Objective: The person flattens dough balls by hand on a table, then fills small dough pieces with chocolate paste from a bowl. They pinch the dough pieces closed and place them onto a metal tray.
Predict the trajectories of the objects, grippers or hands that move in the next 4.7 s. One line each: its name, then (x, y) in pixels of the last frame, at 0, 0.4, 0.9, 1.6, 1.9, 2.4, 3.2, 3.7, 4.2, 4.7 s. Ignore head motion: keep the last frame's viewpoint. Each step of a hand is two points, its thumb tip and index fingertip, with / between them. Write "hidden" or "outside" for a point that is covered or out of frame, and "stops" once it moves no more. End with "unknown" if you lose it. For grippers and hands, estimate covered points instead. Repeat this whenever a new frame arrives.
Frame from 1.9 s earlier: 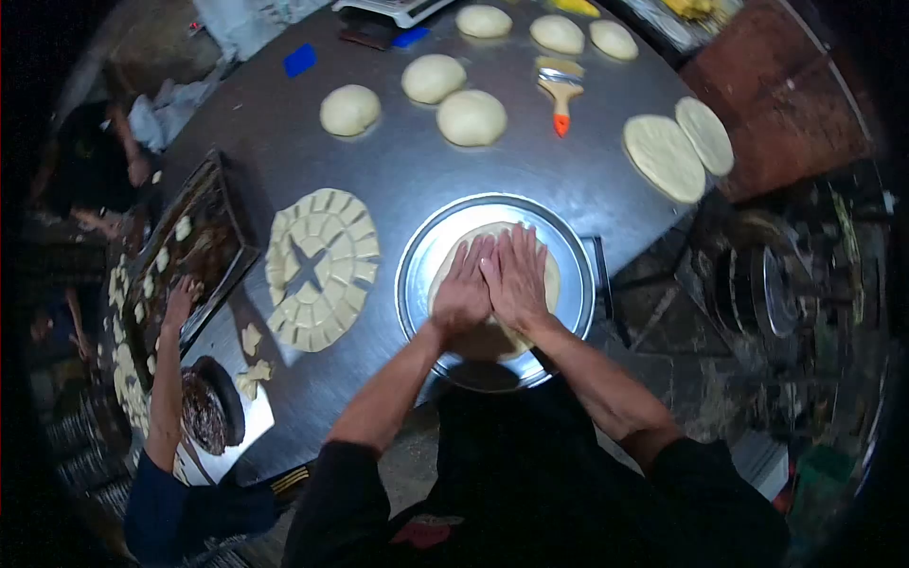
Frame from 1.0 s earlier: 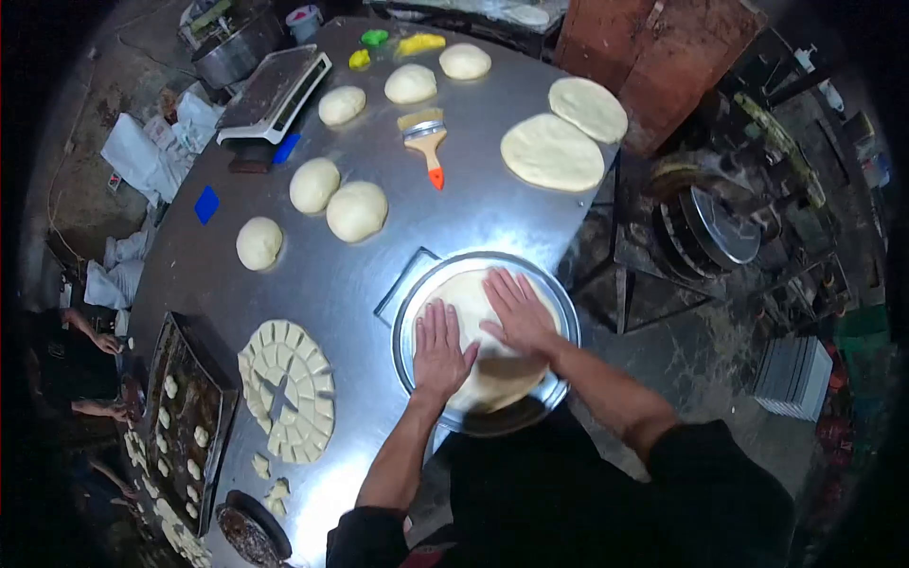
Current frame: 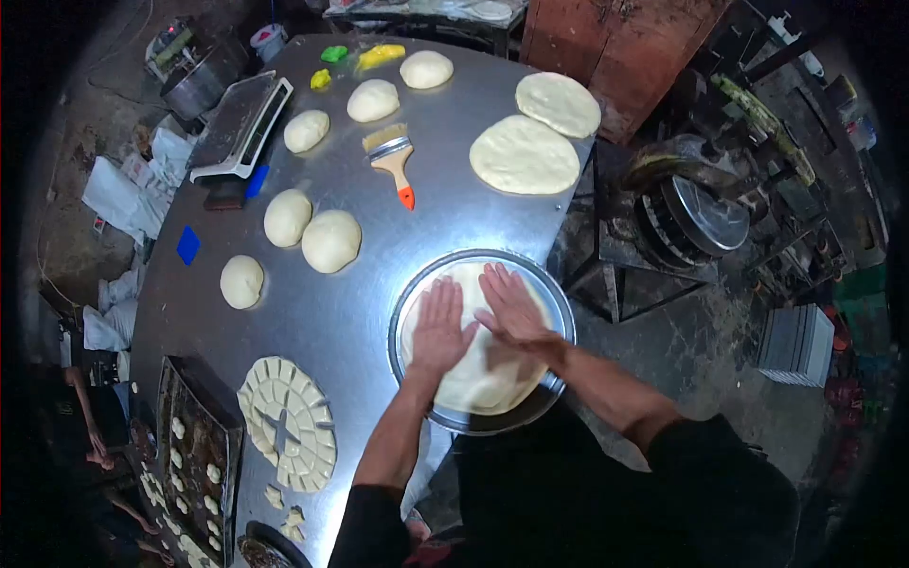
round metal pan: (481, 342) (477, 342) (467, 347) (463, 353) (461, 353) (455, 357) (447, 348) (458, 350) (445, 336) (447, 357)
large round dough sheet: (477, 338) (475, 340) (466, 344) (461, 350) (460, 351) (452, 357) (445, 347) (456, 349) (443, 335) (445, 359)
left hand: (475, 324)/(456, 285) (457, 327)/(431, 294) (446, 335)/(422, 303) (379, 315)/(368, 292) (357, 344)/(345, 330) (371, 377)/(360, 357) (433, 345)/(400, 320) (426, 345)/(398, 322) (363, 324)/(357, 304) (441, 330)/(427, 296)
right hand: (477, 311)/(483, 277) (473, 315)/(478, 277) (461, 300)/(456, 271) (438, 318)/(437, 281) (406, 395)/(389, 364) (419, 333)/(413, 295) (444, 322)/(438, 284) (447, 303)/(438, 280) (403, 349)/(388, 314) (436, 320)/(434, 287)

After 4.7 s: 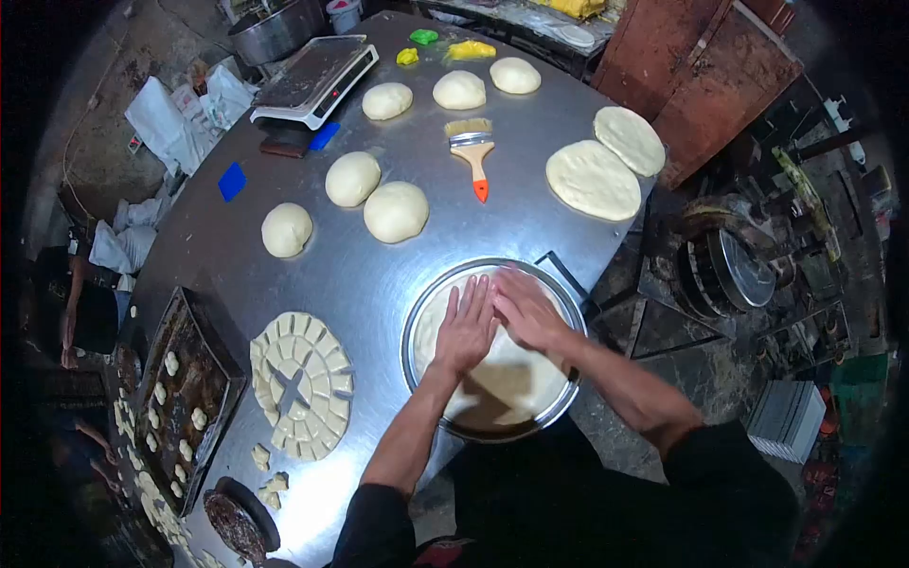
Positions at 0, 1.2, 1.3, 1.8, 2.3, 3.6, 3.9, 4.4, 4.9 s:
round metal pan: (494, 349) (498, 346) (500, 345) (496, 322) (492, 336) (495, 324) (491, 342) (498, 346) (488, 334)
large round dough sheet: (493, 351) (496, 347) (498, 346) (494, 323) (490, 336) (494, 323) (491, 341) (498, 347) (491, 334)
left hand: (495, 321)/(491, 285) (422, 376)/(391, 357) (479, 339)/(464, 302) (414, 304)/(413, 288) (408, 337)/(399, 316) (409, 315)/(401, 296) (415, 381)/(397, 361) (500, 314)/(495, 276) (441, 313)/(421, 289)
right hand: (495, 310)/(497, 279) (474, 320)/(469, 285) (477, 310)/(471, 278) (448, 335)/(442, 294) (427, 363)/(416, 333) (452, 331)/(441, 296) (467, 341)/(461, 303) (503, 309)/(508, 275) (543, 283)/(546, 261)

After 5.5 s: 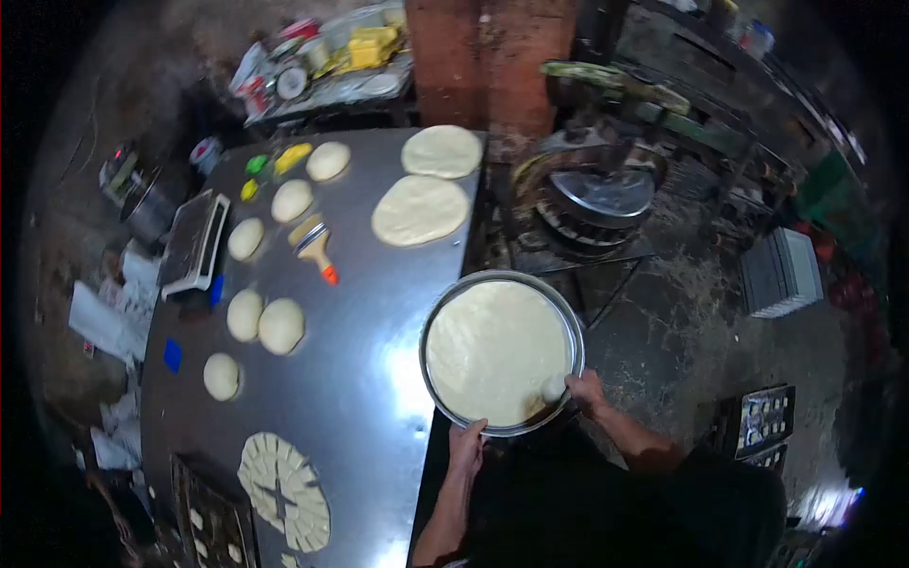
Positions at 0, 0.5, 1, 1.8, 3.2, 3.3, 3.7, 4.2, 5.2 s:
round metal pan: (501, 352) (590, 290) (597, 228) hidden hidden hidden hidden hidden hidden
large round dough sheet: (498, 352) (587, 289) hidden hidden hidden hidden hidden hidden hidden
large dough ball: (281, 325) (281, 325) (281, 325) (317, 383) (374, 416) (371, 419) (361, 398) stops
pastry brush with orange-tipped handle: (314, 246) (314, 246) (314, 246) (293, 245) (268, 257) stops
left hand: (484, 418)/(479, 405) (559, 318)/(548, 313) (413, 308)/(408, 299) (296, 371)/(290, 378) (344, 418)/(324, 416) (359, 414)/(329, 395) (353, 386)/(330, 366) (373, 422)/(339, 400) (433, 440)/(401, 412)
right hand: (569, 376)/(568, 381) (631, 326)/(628, 326) (642, 234)/(628, 239) (295, 276)/(292, 251) (350, 402)/(341, 379) (356, 425)/(341, 405) (332, 414)/(310, 392) (368, 393)/(345, 373) (311, 435)/(297, 405)

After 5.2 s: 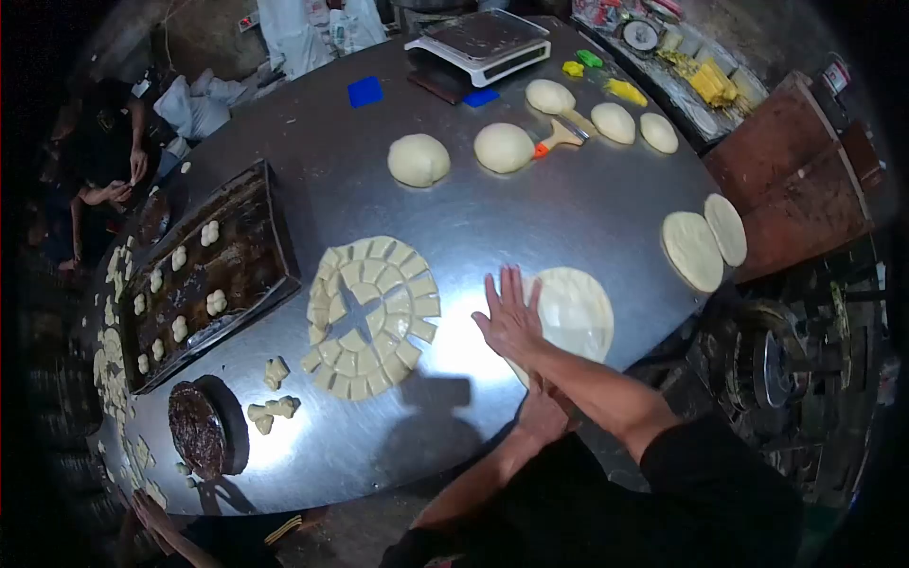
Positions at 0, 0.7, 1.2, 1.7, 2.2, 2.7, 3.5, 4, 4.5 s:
large dough ball: (557, 327) (551, 331) (552, 329) (556, 336) (632, 325) (646, 284) stops
dough ball: (658, 132) (658, 132) (658, 132) (658, 132) (658, 132) (658, 132) (549, 327) (541, 355) (539, 322)
left hand: (579, 416)/(582, 373) (572, 301)/(569, 262) (554, 414)/(568, 375) (564, 300)/(561, 284) (665, 279)/(656, 279) (595, 236)/(587, 234) (523, 292)/(498, 276) (543, 328)/(521, 302) (561, 324)/(558, 285)
right hand: (479, 306)/(494, 270) (564, 293)/(576, 260) (579, 378)/(577, 348) (605, 330)/(607, 309) (687, 327)/(677, 308) (683, 148)/(691, 149) (577, 298)/(578, 286) (559, 332)/(570, 312) (523, 322)/(518, 283)

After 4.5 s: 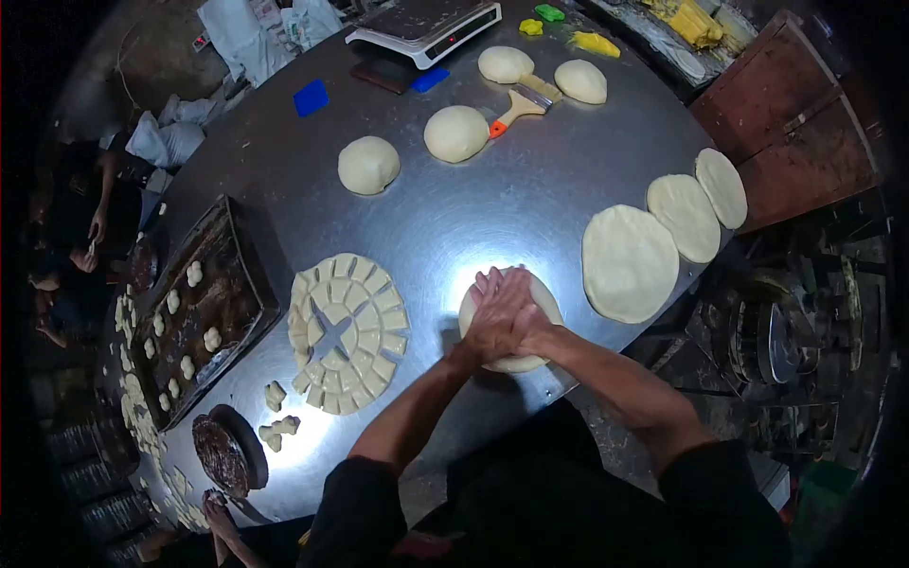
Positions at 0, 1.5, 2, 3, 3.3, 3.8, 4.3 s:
dough ball: (510, 321) (507, 326) (509, 327) (513, 325) (512, 340) (530, 220) (520, 200)
left hand: (530, 326)/(524, 284) (559, 403)/(548, 362) (509, 317)/(503, 281) (479, 292)/(470, 277) (490, 326)/(483, 314) (490, 178)/(477, 171) (460, 329)/(463, 318)
right hand: (488, 329)/(481, 286) (427, 325)/(440, 282) (500, 311)/(511, 271) (553, 300)/(563, 277) (536, 333)/(547, 320) (576, 185)/(572, 181) (424, 131)/(432, 121)

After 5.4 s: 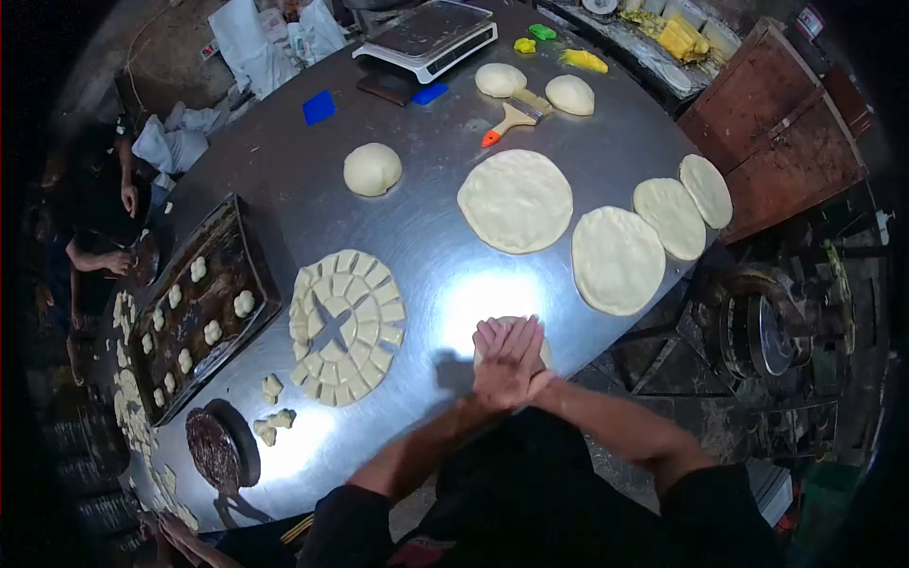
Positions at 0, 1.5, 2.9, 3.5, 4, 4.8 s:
dough ball: (513, 352) (505, 317) (506, 321) (509, 336) (624, 208) (610, 130)
dough ball: (570, 95) (570, 95) (570, 95) (570, 95) (570, 95) (550, 89)
left hand: (549, 371)/(539, 327) (547, 398)/(539, 356) (510, 416)/(518, 372) (487, 297)/(485, 286) (608, 156)/(605, 158) (502, 230)/(494, 222)
right hand: (490, 361)/(481, 327) (442, 311)/(443, 269) (535, 378)/(527, 345) (539, 316)/(543, 306) (660, 184)/(653, 175) (550, 97)/(542, 81)

